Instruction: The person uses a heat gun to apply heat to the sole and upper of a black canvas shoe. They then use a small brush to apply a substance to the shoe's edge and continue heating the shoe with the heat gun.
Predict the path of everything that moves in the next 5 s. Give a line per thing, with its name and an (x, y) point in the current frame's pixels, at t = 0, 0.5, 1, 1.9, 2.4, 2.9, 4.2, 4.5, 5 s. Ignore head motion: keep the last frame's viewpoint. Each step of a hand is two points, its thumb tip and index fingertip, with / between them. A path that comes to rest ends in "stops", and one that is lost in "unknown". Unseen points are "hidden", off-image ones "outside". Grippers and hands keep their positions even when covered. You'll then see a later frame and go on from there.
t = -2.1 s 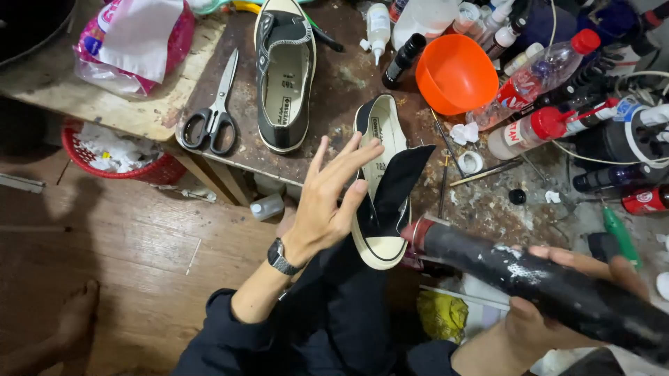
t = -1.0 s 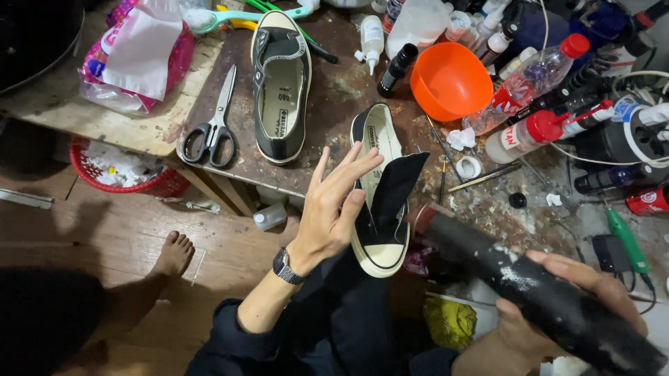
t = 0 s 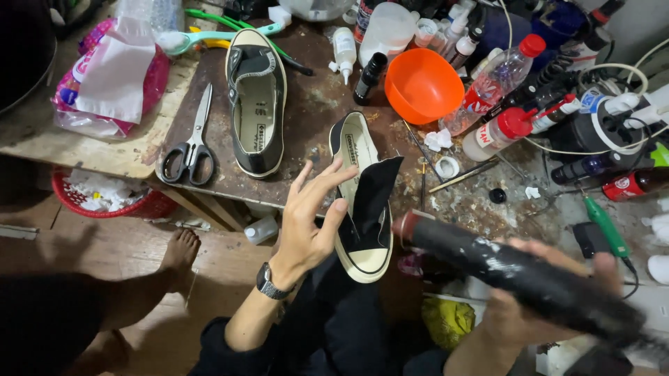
black heat gun with red nozzle: (520, 275) (533, 272) (532, 278) (545, 281) (533, 273) (538, 272) (529, 275) (528, 273) (506, 280)
small black spray bottle: (370, 78) (370, 78) (370, 78) (370, 78) (370, 78) (375, 73) (125, 105) (120, 114) (120, 114)
left hand: (344, 201)/(355, 173) (373, 222)/(383, 214) (371, 222)/(377, 221) (401, 123)/(388, 128) (372, 91)/(359, 66) (383, 92)/(363, 84) (144, 113)/(100, 94) (300, 229)/(302, 234) (337, 207)/(334, 197)
right hand: (500, 281)/(608, 268) (533, 281)/(627, 254) (530, 287)/(616, 264) (552, 293)/(635, 272) (544, 283)/(617, 261) (552, 280)/(624, 260) (545, 287)/(614, 264) (537, 280)/(618, 274) (501, 292)/(586, 268)

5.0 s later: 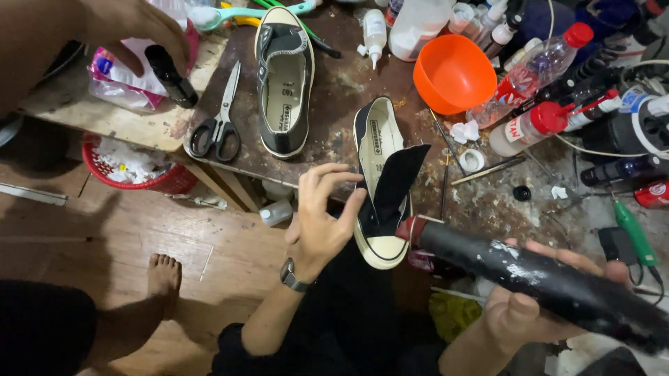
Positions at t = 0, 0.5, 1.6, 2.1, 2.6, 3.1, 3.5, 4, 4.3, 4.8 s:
black heat gun with red nozzle: (531, 276) (529, 274) (516, 275) (523, 275) (515, 279) (513, 275) (512, 272) (516, 272) stops
left hand: (362, 190)/(359, 180) (353, 201)/(370, 183) (339, 210)/(360, 180) stops
right hand: (525, 288)/(619, 270) (523, 289)/(613, 266) (505, 295)/(586, 266) (511, 296)/(595, 280) (510, 296)/(586, 265) (502, 296)/(598, 290) (503, 296)/(597, 291) (509, 289)/(592, 277) (509, 286)/(587, 267) (511, 287)/(588, 260)

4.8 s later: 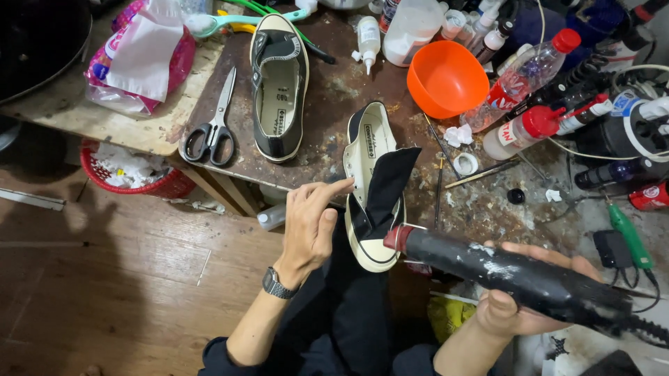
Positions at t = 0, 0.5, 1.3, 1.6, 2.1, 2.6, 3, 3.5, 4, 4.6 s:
black heat gun with red nozzle: (508, 274) (502, 271) (503, 269) (505, 272) (497, 271) (500, 267) (507, 273) (494, 276) (499, 276) (513, 272)
right hand: (501, 288)/(577, 261) (490, 293)/(565, 265) (496, 293)/(577, 274) (496, 293)/(581, 267) (486, 283)/(555, 258) (488, 290)/(570, 269) (497, 295)/(585, 291) (478, 295)/(554, 273) (488, 301)/(573, 290) (500, 296)/(593, 294)

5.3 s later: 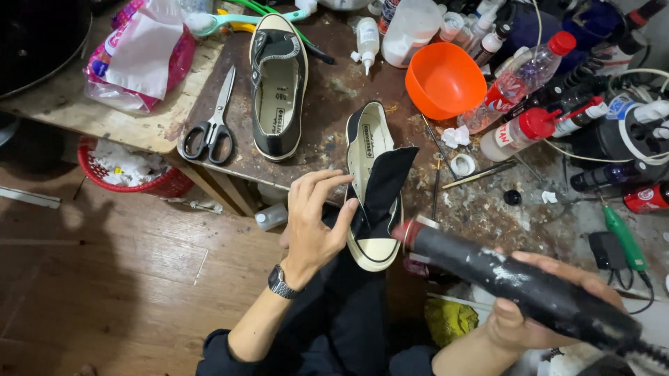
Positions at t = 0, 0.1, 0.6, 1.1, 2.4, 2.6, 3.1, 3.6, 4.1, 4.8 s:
black heat gun with red nozzle: (516, 283) (525, 284) (509, 278) (510, 283) (568, 265) (633, 256) (584, 226) (557, 229) (557, 233) (562, 265)
left hand: (354, 198)/(350, 180) (353, 197)/(351, 180) (340, 202)/(348, 184) (335, 206)/(349, 184) (340, 198)/(337, 182) (342, 199)/(340, 183) (343, 202)/(343, 189) (354, 210)/(360, 197) (349, 212)/(359, 200) (343, 207)/(353, 202)
right hand: (504, 301)/(589, 285) (517, 306)/(611, 299) (500, 296)/(578, 271) (495, 304)/(581, 287) (574, 284)/(662, 288) (668, 270)/outside (593, 204)/(636, 205) (561, 207)/(597, 218) (567, 212)/(602, 224) (607, 273)/(622, 262)

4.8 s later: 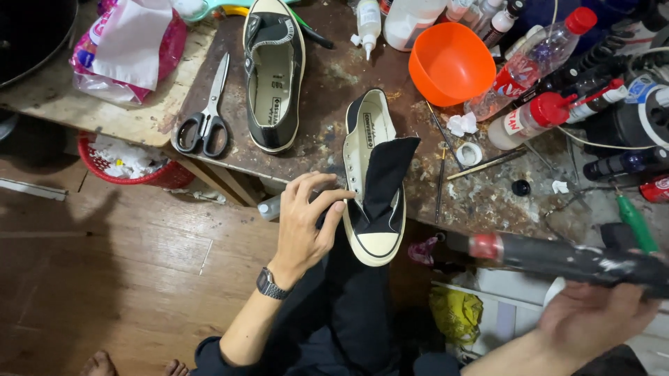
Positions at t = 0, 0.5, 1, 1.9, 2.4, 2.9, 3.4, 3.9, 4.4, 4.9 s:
black heat gun with red nozzle: (573, 262) (530, 281) (516, 283) (505, 292) (503, 290) (505, 296) (505, 298) (498, 283) (500, 292) (495, 283)
right hand: (622, 272)/(639, 260) (536, 303)/(590, 280) (518, 307)/(585, 290) (504, 313)/(568, 288) (498, 312)/(572, 303) (498, 326)/(577, 303) (495, 303)/(527, 275) (491, 295)/(569, 296) (477, 304)/(555, 283) (483, 302)/(563, 294)

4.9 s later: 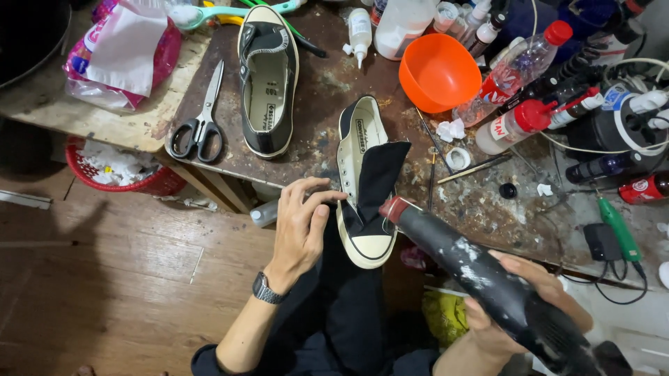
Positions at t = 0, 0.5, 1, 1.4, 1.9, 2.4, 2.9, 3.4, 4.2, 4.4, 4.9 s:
black heat gun with red nozzle: (483, 281) (476, 279) (481, 282) (494, 271) (485, 279) (545, 290) (546, 302) (536, 301) (528, 284) (528, 279) (646, 254)
left hand: (323, 206)/(343, 197) (322, 206)/(343, 196) (323, 206)/(343, 197) (322, 206)/(343, 197) (320, 206)/(343, 198) (332, 219)/(336, 209) (367, 236)/(367, 229) (348, 216)/(349, 208) (340, 186)/(341, 167) (340, 179)/(342, 160) (329, 183)/(330, 167)
right hand: (471, 300)/(546, 290) (460, 292)/(537, 278) (459, 286)/(543, 282) (476, 292)/(562, 282) (468, 297)/(548, 284) (569, 316)/(630, 292) (571, 329)/(640, 317) (542, 321)/(613, 298) (531, 303)/(611, 287) (531, 306)/(618, 287) outside

